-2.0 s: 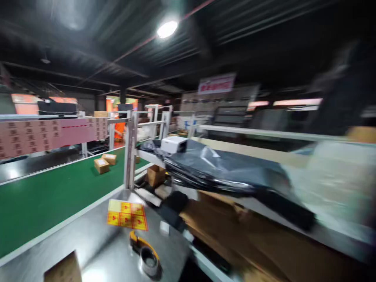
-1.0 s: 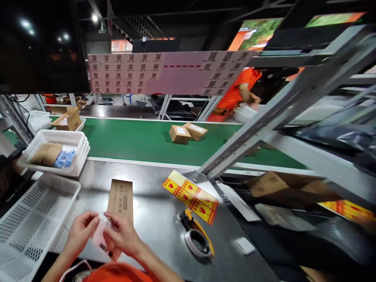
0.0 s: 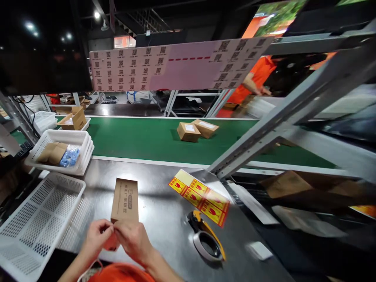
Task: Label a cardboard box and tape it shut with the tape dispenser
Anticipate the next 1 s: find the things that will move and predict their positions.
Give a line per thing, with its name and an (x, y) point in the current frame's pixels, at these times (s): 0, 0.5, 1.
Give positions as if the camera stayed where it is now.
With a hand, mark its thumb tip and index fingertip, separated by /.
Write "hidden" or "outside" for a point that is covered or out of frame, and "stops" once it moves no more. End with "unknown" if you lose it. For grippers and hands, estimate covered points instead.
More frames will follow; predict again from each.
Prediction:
white shipping label: (111, 239) (116, 243) (126, 209)
right hand: (116, 228)/(113, 232) (119, 232)/(117, 231) (136, 197)/(136, 200)

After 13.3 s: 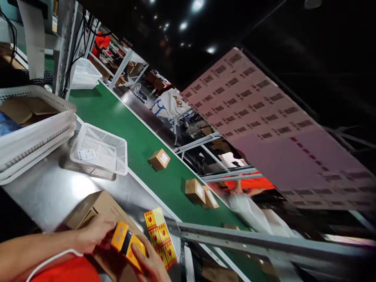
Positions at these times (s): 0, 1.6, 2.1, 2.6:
yellow tape dispenser: (128, 243) outside (131, 262) (147, 268)
large printed cardboard box: (103, 227) (107, 234) (99, 220) (93, 214)
left hand: (124, 222)/(117, 234) (107, 203)/(92, 212) (108, 203)/(87, 196) (95, 201)/(80, 197)
right hand: (135, 270)/(128, 246) outside/(155, 279) outside/(131, 264) outside/(147, 263)

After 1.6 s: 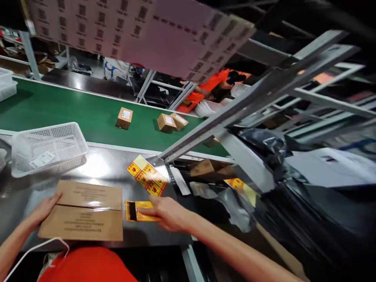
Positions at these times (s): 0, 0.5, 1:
yellow tape dispenser: (141, 211) (127, 212) (140, 207)
large printed cardboard box: (84, 211) (79, 206) (74, 205)
left hand: (63, 191)/(65, 206) (68, 190)/(59, 197) (59, 196)/(50, 203)
right hand: (156, 219)/(137, 211) (138, 222)/(128, 214) (147, 219)/(140, 203)

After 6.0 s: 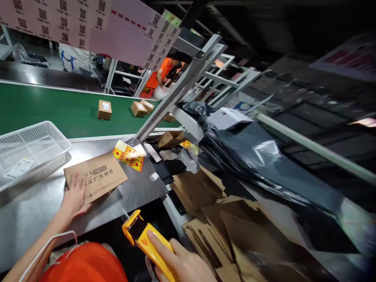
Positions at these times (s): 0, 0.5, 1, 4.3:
yellow tape dispenser: (147, 243) (126, 211) (109, 177) (146, 188)
large printed cardboard box: (96, 178) (93, 172) (91, 166) (95, 183)
right hand: (162, 262)/(146, 234) (131, 226)/(125, 204) (113, 191)/(109, 173) (135, 200)/(133, 196)

